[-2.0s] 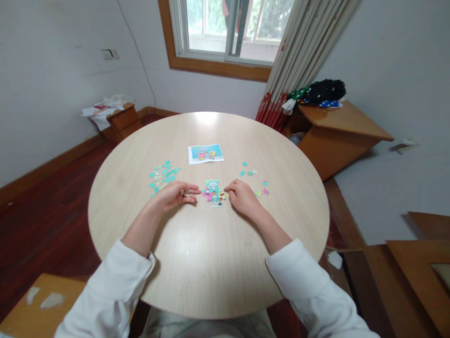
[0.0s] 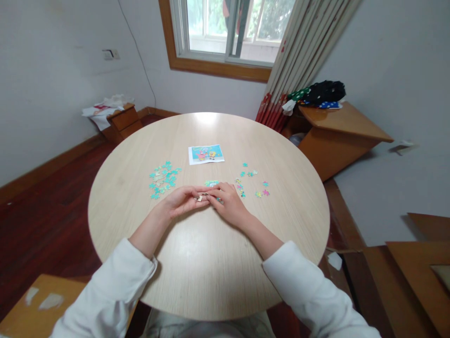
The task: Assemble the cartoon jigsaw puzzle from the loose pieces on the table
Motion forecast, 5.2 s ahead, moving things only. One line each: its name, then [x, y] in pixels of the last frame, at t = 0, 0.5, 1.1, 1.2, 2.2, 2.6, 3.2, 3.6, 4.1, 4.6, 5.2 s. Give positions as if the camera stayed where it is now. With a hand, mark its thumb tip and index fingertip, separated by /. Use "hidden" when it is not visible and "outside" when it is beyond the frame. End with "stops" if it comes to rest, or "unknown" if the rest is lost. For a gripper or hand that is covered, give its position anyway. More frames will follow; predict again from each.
dark-patterned puzzle piece: [200, 197] [209, 192] [209, 192] [206, 191] [207, 192] [210, 196] [223, 199] [224, 202] stops
left hand: [201, 198]/[213, 190] [206, 195]/[207, 194] [204, 193]/[203, 195] [204, 193]/[202, 195] [206, 193]/[204, 191] [211, 196]/[207, 194] [211, 192]/[207, 194] [212, 202]/[216, 205] [210, 210]/[217, 213] [209, 210]/[211, 219] [209, 210]/[210, 220]
right hand: [208, 197]/[203, 197] [210, 193]/[211, 200] [211, 193]/[203, 189] [210, 194]/[204, 192] [211, 193]/[209, 194] [210, 192]/[206, 191] [222, 198]/[224, 196] [223, 204]/[223, 202] [223, 203]/[221, 202] [223, 203]/[223, 200] [224, 203]/[225, 200]

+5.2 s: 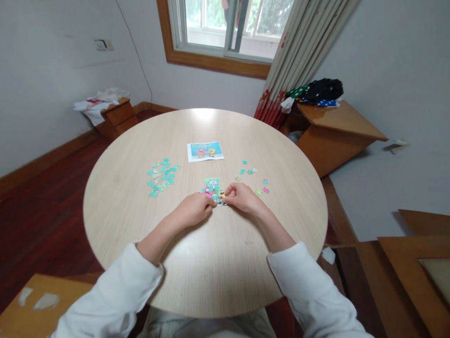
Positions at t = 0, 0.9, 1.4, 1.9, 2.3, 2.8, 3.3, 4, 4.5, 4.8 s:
multicolored puzzle piece: hidden hidden hidden hidden [196, 193] [200, 194] [192, 186] [194, 179] hidden hidden
left hand: [209, 208]/[209, 218] [209, 208]/[210, 217] [208, 209]/[209, 217] [208, 208]/[218, 212] [204, 188]/[211, 184] [199, 200]/[211, 183] [195, 191]/[201, 175] [194, 183]/[198, 176] [195, 181]/[197, 174] [195, 179]/[197, 178]
right hand: [223, 201]/[225, 198] [223, 198]/[227, 199] [224, 200]/[228, 201] [222, 198]/[230, 199] [223, 199]/[231, 200] [224, 198]/[231, 199] [243, 173]/[250, 177] [272, 173]/[272, 168] [265, 176]/[264, 171] [265, 176]/[263, 173]

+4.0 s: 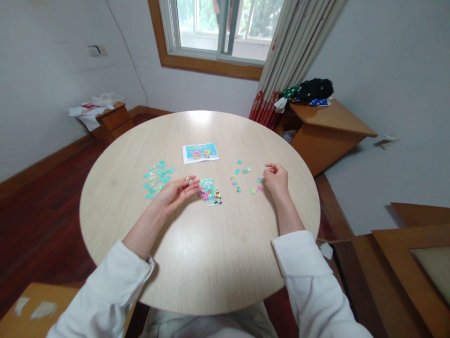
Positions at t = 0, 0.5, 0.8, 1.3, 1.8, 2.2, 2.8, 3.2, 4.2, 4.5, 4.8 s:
multicolored puzzle piece: [189, 180] hidden hidden hidden hidden hidden hidden [157, 175] [168, 174] stops
left hand: [190, 184]/[194, 177] [191, 182]/[192, 175] [191, 180]/[193, 179] [192, 181]/[194, 180] [192, 181]/[193, 181] [191, 179]/[191, 179] [163, 171]/[162, 167] [157, 176]/[157, 167] [169, 176]/[170, 168] [167, 174]/[170, 169] [165, 172]/[166, 171]
right hand: [266, 172]/[265, 167] [259, 175]/[258, 170] [259, 175]/[257, 172] [260, 174]/[261, 173] [257, 175]/[260, 175] [252, 172]/[250, 169] [251, 175]/[250, 172] stops

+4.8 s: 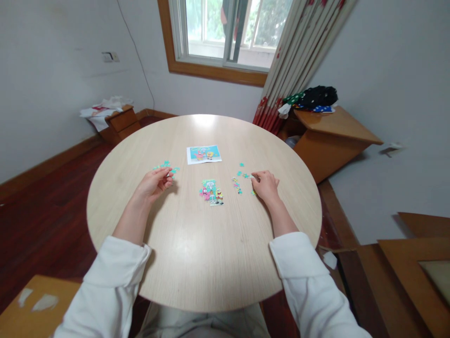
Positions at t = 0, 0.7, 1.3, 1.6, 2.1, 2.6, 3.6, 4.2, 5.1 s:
multicolored puzzle piece: [169, 175] [149, 173] [148, 171] hidden hidden hidden hidden hidden hidden
left hand: [169, 171]/[171, 170] [149, 170]/[148, 168] [146, 171]/[146, 162] [150, 172]/[148, 162] [152, 170]/[150, 162] unknown
right hand: [253, 179]/[251, 176] [255, 179]/[253, 174] [255, 179]/[254, 173] [255, 180]/[253, 174] [255, 180]/[253, 173] [241, 187]/[240, 188] [240, 193]/[242, 192] stops

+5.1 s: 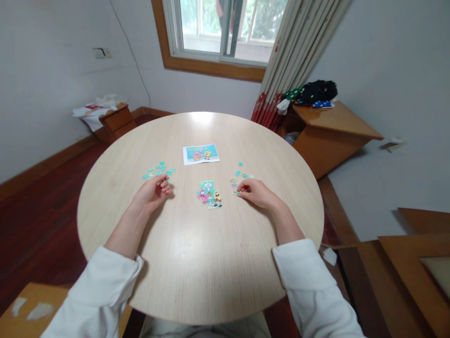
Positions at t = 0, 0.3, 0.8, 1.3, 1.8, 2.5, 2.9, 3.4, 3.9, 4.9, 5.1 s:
teal puzzle piece: [239, 193] [238, 193] [235, 192] [234, 189] [231, 192] [225, 197] stops
left hand: [167, 176]/[162, 180] [169, 176]/[162, 180] [168, 176]/[162, 180] [168, 176]/[162, 180] [168, 175]/[163, 178] [169, 176]/[164, 179] [191, 180]/[187, 185] [207, 184]/[204, 192] stops
right hand: [238, 194]/[238, 194] [237, 194]/[237, 193] [235, 193]/[232, 192] [235, 190]/[231, 189] [229, 189]/[230, 189] [225, 193]/[221, 193] [224, 196]/[219, 196] [223, 196]/[218, 196] [223, 196]/[217, 196] [222, 195]/[221, 196] [222, 195]/[222, 197]

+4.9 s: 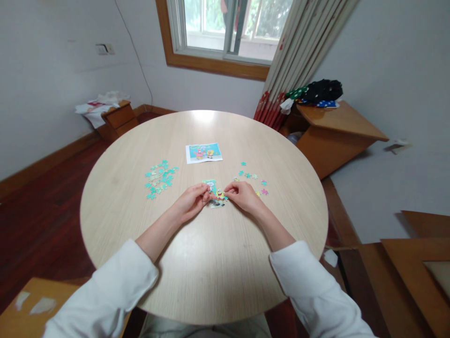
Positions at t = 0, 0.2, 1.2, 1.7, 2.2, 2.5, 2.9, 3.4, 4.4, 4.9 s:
multicolored puzzle piece: hidden hidden [205, 189] [209, 190] [210, 192] [216, 185] [210, 187] [209, 192] [205, 205] [199, 201]
left hand: [212, 184]/[207, 192] [212, 184]/[207, 193] [203, 178]/[210, 183] [199, 175]/[215, 181] [199, 174]/[214, 181] [196, 179]/[194, 178] [208, 190]/[206, 185] [212, 194]/[208, 191] [208, 204]/[202, 202] [200, 199]/[203, 198]
right hand: [224, 194]/[224, 195] [225, 194]/[224, 196] [225, 193]/[229, 192] [223, 185]/[223, 185] [212, 190]/[213, 192] [214, 186]/[218, 185] [211, 191]/[212, 188] [208, 195]/[210, 192] [211, 193]/[213, 191] [214, 190]/[216, 189]

